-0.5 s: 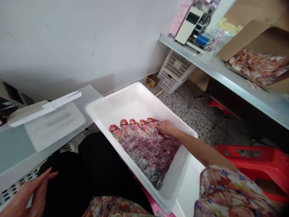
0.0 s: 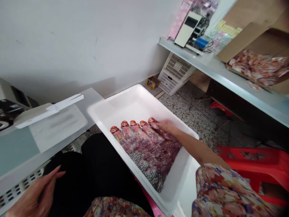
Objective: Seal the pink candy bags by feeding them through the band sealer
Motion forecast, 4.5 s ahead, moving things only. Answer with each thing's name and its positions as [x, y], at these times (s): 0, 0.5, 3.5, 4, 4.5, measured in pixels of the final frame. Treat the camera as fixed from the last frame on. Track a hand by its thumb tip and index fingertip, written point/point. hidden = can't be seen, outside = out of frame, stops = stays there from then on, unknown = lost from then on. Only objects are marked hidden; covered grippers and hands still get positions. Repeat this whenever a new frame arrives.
bunch of pink candy bags: [157, 125] [156, 119] hidden hidden [101, 143]
right hand: [160, 126]/[157, 126] [163, 118]/[161, 120] unknown

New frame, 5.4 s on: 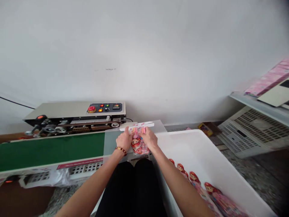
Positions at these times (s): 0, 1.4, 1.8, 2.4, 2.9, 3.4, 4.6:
bunch of pink candy bags: [139, 140] [143, 138] [143, 137] [144, 139] [142, 136] [141, 135] [132, 138]
pink candy bag: hidden [120, 139] [121, 138] [96, 139] [55, 145] [55, 145] hidden
pink candy bag: hidden [127, 142] [128, 143] [123, 139] [114, 139] [73, 144] hidden
pink candy bag: hidden hidden hidden hidden hidden [127, 138] [44, 145]
left hand: [132, 133]/[128, 127] [119, 137]/[122, 132] [119, 137]/[122, 132] [103, 139]/[105, 134] [112, 141]/[115, 135] [126, 140]/[128, 132] [109, 141]/[111, 135]
right hand: [139, 132]/[143, 130] [133, 143]/[129, 138] [133, 146]/[128, 143] [129, 143]/[127, 141] [138, 140]/[135, 134] [136, 136]/[133, 131] [131, 142]/[127, 137]

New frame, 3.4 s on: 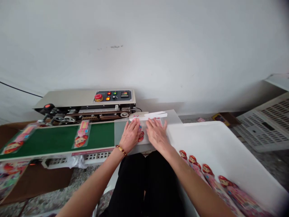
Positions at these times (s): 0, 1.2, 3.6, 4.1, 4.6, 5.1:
bunch of pink candy bags: [154, 127] [143, 130] [237, 193] [240, 172] [174, 147] [151, 128]
pink candy bag: [139, 130] [54, 135] hidden hidden hidden hidden
left hand: [137, 131]/[139, 123] [119, 131]/[121, 125] unknown
right hand: [148, 128]/[144, 122] [143, 134]/[138, 128] [235, 195]/[241, 195] [248, 191]/[248, 183] [201, 145]/[184, 152] [151, 122]/[154, 123]

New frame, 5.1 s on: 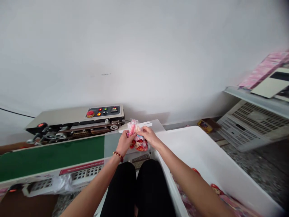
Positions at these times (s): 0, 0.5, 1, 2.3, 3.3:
pink candy bag: hidden [122, 134] [118, 136] [22, 155] hidden
pink candy bag: hidden [135, 138] [132, 139] [82, 147] hidden
pink candy bag: hidden hidden hidden [121, 138] [56, 151]
left hand: [136, 132]/[131, 132] [123, 138]/[128, 133] [121, 138]/[123, 130] [123, 141]/[125, 134] [114, 143]/[116, 136]
right hand: [137, 131]/[140, 132] [137, 133]/[136, 126] [132, 138]/[129, 135] [129, 135]/[125, 131] [136, 138]/[132, 133]

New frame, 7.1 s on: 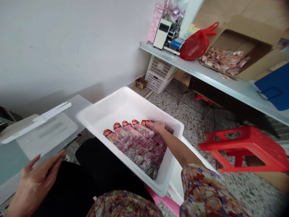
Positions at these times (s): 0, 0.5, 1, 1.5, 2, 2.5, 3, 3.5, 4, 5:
bunch of pink candy bags: [150, 125] [152, 124] [156, 122] [139, 118] [89, 130] [49, 129] [55, 128] [51, 134] [49, 132] [54, 130]
pink candy bag: hidden hidden hidden hidden hidden hidden hidden hidden [1, 152] outside
right hand: [152, 128]/[155, 126] [155, 125]/[158, 124] [159, 121]/[162, 123] [149, 124]/[152, 122] [88, 119]/[98, 127] [57, 122]/[62, 118] [52, 122]/[57, 118] [44, 128]/[43, 118] [33, 137]/[24, 132] [26, 142]/[18, 139]

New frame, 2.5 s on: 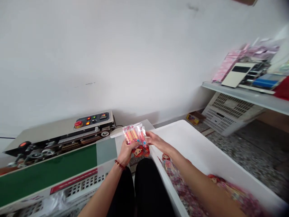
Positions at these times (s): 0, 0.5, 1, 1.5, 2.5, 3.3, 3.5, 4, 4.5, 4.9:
bunch of pink candy bags: [136, 140] [132, 139] [129, 141] [129, 140] [131, 140] [133, 139] stops
pink candy bag: hidden hidden hidden [113, 143] [53, 165] [53, 165] hidden hidden hidden hidden
pink candy bag: hidden hidden hidden hidden [114, 144] [57, 164] [57, 164] [57, 164] hidden hidden
left hand: [139, 143]/[136, 137] [132, 135]/[127, 134] [124, 140]/[126, 136] [115, 144]/[118, 138] [115, 143]/[119, 138] [117, 142]/[116, 144] [118, 142]/[118, 142] [112, 144]/[112, 141] stops
right hand: [144, 138]/[142, 135] [132, 134]/[134, 132] [128, 136]/[128, 129] [122, 140]/[120, 135] [119, 142]/[116, 138] [121, 142]/[120, 138] [122, 142]/[120, 138] [120, 143]/[118, 139] [119, 141]/[119, 136] [125, 141]/[123, 138]

